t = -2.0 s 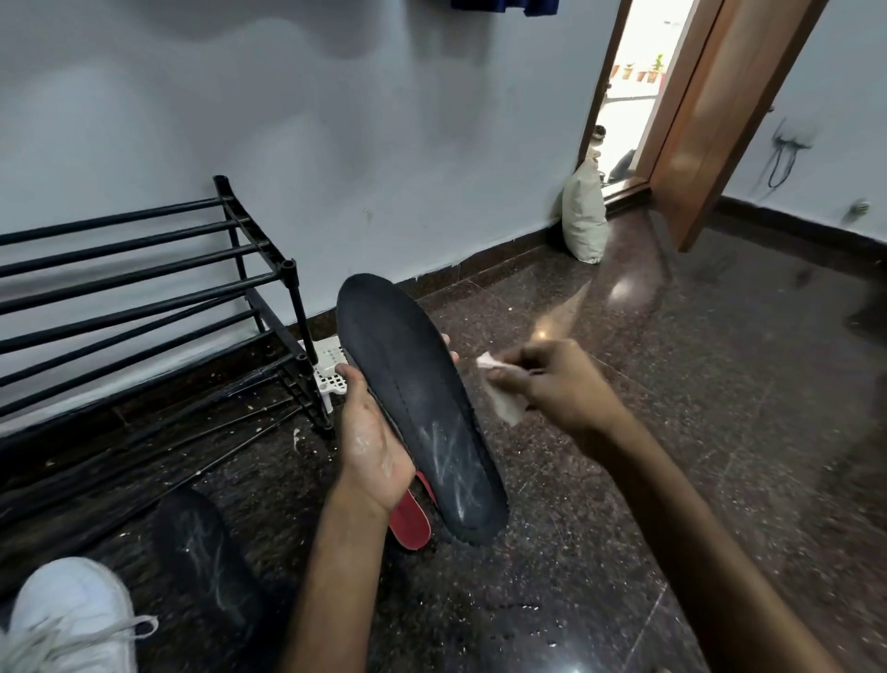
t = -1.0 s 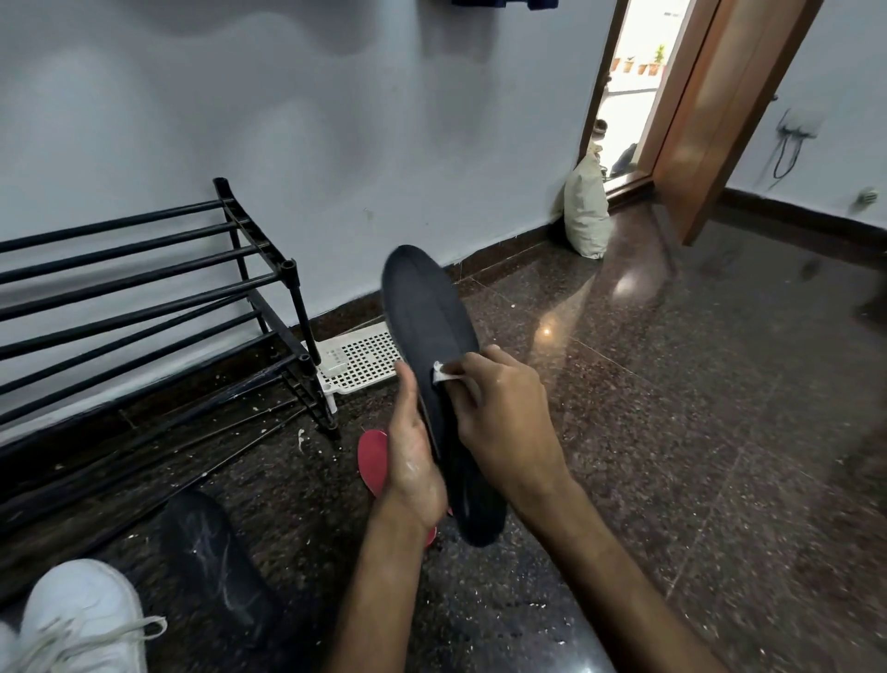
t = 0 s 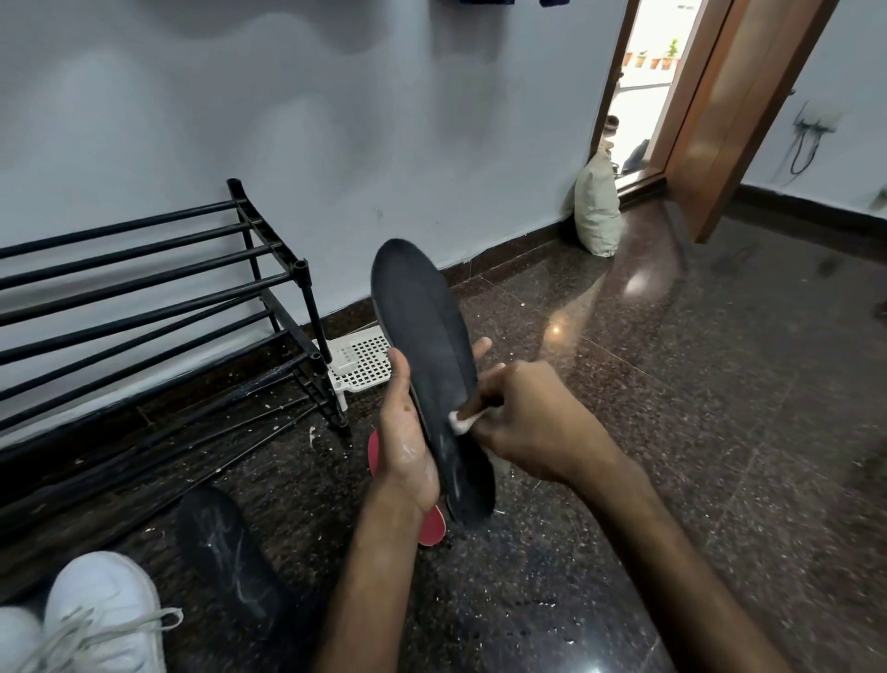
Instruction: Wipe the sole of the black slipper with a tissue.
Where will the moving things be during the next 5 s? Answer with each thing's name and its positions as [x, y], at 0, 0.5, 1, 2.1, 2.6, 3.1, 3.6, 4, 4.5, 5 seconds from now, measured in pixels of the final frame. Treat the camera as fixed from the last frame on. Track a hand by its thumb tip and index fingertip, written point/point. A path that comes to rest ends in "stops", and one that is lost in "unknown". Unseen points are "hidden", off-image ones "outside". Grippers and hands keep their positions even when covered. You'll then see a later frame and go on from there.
black insole: [434, 379] [453, 387] [440, 376] [430, 389] [448, 397] [425, 385] [446, 403] [420, 412] [439, 419] [438, 411]
white tissue: [464, 420] [454, 379] [491, 347] [526, 359] [456, 397] [447, 391] [456, 383] [492, 397] [424, 434] [460, 445]
left hand: [401, 349]/[486, 354] [414, 358]/[482, 363] [405, 349]/[478, 347] [452, 394]/[459, 369] [466, 436]/[475, 402] [389, 378]/[454, 364] [409, 389]/[466, 380] [371, 388]/[435, 379] [400, 395]/[461, 394] [403, 394]/[462, 388]
right hand: [459, 414]/[462, 415] [468, 384]/[457, 378] [497, 356]/[494, 341] [521, 355]/[524, 341] [452, 392]/[464, 391] [460, 391]/[452, 380] [468, 391]/[449, 373] [484, 386]/[479, 373] [431, 441]/[421, 431] [457, 431]/[470, 434]

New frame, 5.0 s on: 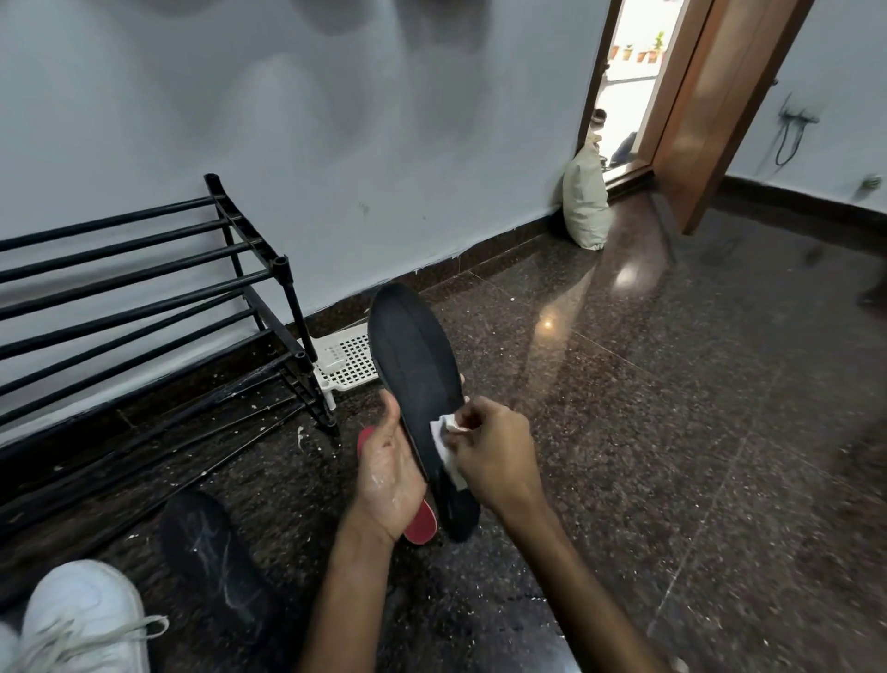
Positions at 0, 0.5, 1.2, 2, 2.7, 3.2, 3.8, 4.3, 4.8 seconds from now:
black insole: [424, 408] [441, 406] [414, 396] [397, 354] [406, 366] [414, 373] [386, 364] [368, 369] [365, 364]
white tissue: [448, 443] [462, 409] [476, 429] [430, 407] [431, 412] [412, 417] [436, 448] [381, 446] [380, 446]
left hand: [388, 392]/[448, 384] [414, 395]/[454, 386] [369, 382]/[440, 376] [356, 368]/[440, 363] [369, 367]/[445, 368] [377, 368]/[451, 376] [348, 371]/[418, 359] [340, 375]/[420, 358] [349, 373]/[415, 358]
right hand: [444, 428]/[457, 431] [465, 401]/[475, 406] [449, 426]/[459, 419] [449, 415]/[432, 406] [449, 420]/[430, 413] [429, 431]/[411, 428] [441, 448]/[424, 444] [396, 452]/[382, 451] [394, 460]/[373, 454]

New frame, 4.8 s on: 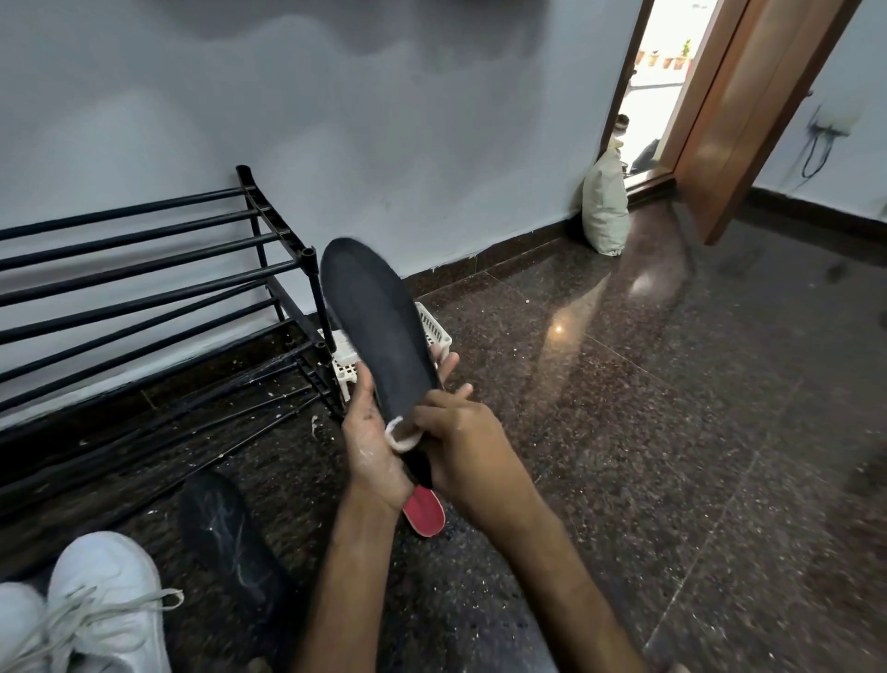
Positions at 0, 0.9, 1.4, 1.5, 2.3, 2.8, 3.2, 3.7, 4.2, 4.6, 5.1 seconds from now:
black insole: [388, 355] [359, 370] [378, 362] [368, 364] [370, 408] [381, 452] [368, 441] [369, 445] [355, 454] [331, 512] [333, 507]
white tissue: [401, 434] [486, 423] [495, 440] [502, 430] [472, 475] [457, 455] [405, 509] [442, 445] [458, 542] [422, 562] [397, 581]
left hand: [373, 363]/[437, 351] [321, 363]/[390, 347] [342, 364]/[398, 344] [336, 366]/[393, 341] [337, 396]/[394, 377] [356, 423]/[409, 419] [346, 419]/[400, 409] [346, 421]/[393, 415] [332, 431]/[383, 416] [309, 487]/[364, 482] [329, 515]/[340, 515]
right hand: [414, 449]/[394, 441] [470, 413]/[481, 400] [502, 436]/[503, 423] [504, 427]/[512, 416] [458, 452]/[466, 459] [456, 446]/[456, 438] [427, 511]/[402, 508] [449, 448]/[440, 444] [460, 547]/[452, 534] [410, 529]/[410, 542] [374, 557]/[384, 572]

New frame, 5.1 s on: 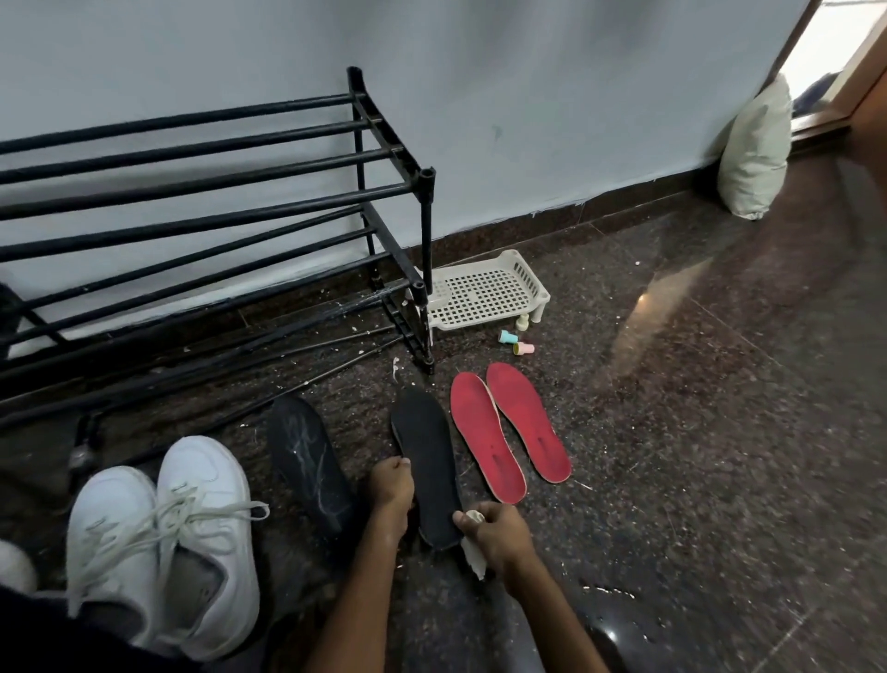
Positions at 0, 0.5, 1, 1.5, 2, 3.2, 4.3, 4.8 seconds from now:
black insole: [428, 466] [438, 447] stops
black insole: [313, 469] [313, 469] [315, 471] [482, 436] [592, 484] [603, 429] [608, 429] [599, 462]
white tissue: [474, 545] [496, 529] [480, 523] [526, 490] [665, 548] [667, 469] [682, 432] [708, 448]
left hand: [406, 461]/[417, 464] [360, 465]/[370, 461] [314, 488]/[304, 488] [461, 450]/[469, 440] [520, 354]/[583, 372] [565, 335]/[616, 344] [562, 338]/[613, 341] [547, 337]/[611, 355]
right hand: [452, 515]/[462, 534] [489, 503]/[490, 507] [473, 499]/[476, 501] [500, 461]/[506, 481] [630, 529]/[622, 530] [675, 460]/[699, 457] [690, 433]/[718, 420] [718, 435]/[731, 428]

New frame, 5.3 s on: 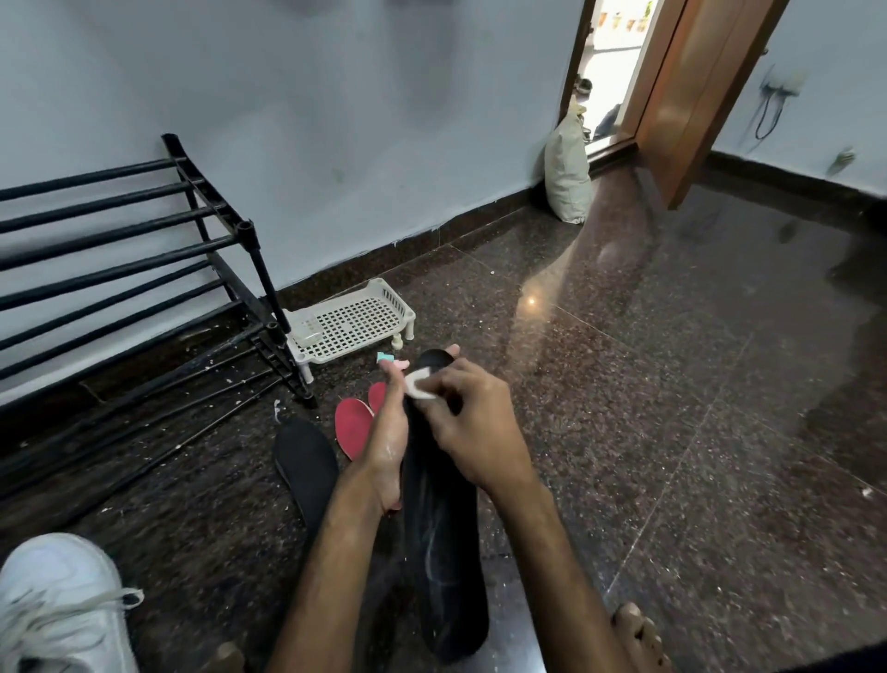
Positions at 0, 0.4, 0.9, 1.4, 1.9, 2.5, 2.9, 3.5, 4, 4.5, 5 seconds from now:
black insole: [442, 506] [439, 507] [422, 505] [442, 514] [441, 513] [414, 501] [424, 467] [415, 460] [417, 456] [413, 453] [409, 449]
white tissue: [419, 383] [419, 374] [423, 417] [470, 384] [447, 367] [408, 425] [491, 354] [462, 372] [439, 367] [446, 383] [457, 391]
left hand: [387, 355]/[456, 360] [389, 355]/[460, 361] [373, 356]/[450, 366] [407, 358]/[474, 396] [393, 354]/[464, 382] [358, 341]/[441, 365] [365, 353]/[454, 362] [423, 353]/[423, 351] [435, 365]/[425, 344] [439, 376]/[433, 352] [441, 380]/[439, 357]
right hand: [425, 393]/[415, 384] [420, 381]/[414, 376] [426, 408]/[420, 406] [489, 376]/[483, 383] [455, 361]/[446, 358] [395, 414]/[396, 408] [503, 344]/[530, 312] [475, 368]/[482, 335] [447, 370]/[453, 353] [449, 373]/[447, 378] [463, 366]/[459, 378]

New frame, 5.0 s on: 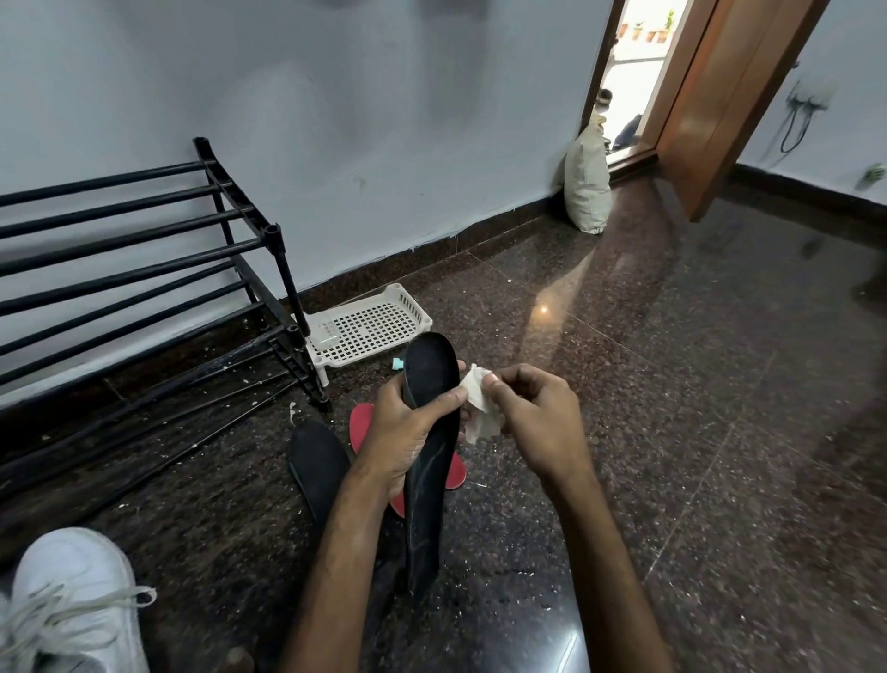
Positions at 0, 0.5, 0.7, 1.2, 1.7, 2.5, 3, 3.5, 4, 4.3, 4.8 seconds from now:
black insole: [430, 461] [409, 466] [407, 453] [431, 465] [435, 470] [450, 500] [454, 499] [424, 479] [418, 485] [431, 502] [435, 500]
white tissue: [480, 402] [476, 396] [474, 407] [464, 405] [460, 411] [439, 382] [424, 403] [381, 411] [381, 421] [391, 388] [401, 406]
left hand: [464, 391]/[462, 368] [438, 391]/[438, 373] [439, 379]/[435, 374] [453, 385]/[448, 369] [457, 388]/[450, 372] [399, 352]/[471, 376] [385, 351]/[460, 382] [353, 335]/[426, 346] [345, 341]/[416, 351] [371, 343]/[451, 375] [375, 348]/[454, 368]
right hand: [487, 378]/[482, 390] [507, 369]/[494, 380] [505, 372]/[491, 385] [484, 381]/[486, 383] [460, 405]/[462, 390] [441, 397]/[447, 383] [426, 419]/[428, 419] [382, 423]/[385, 415] [400, 440]/[385, 436] [392, 409]/[389, 402] [409, 427]/[399, 420]

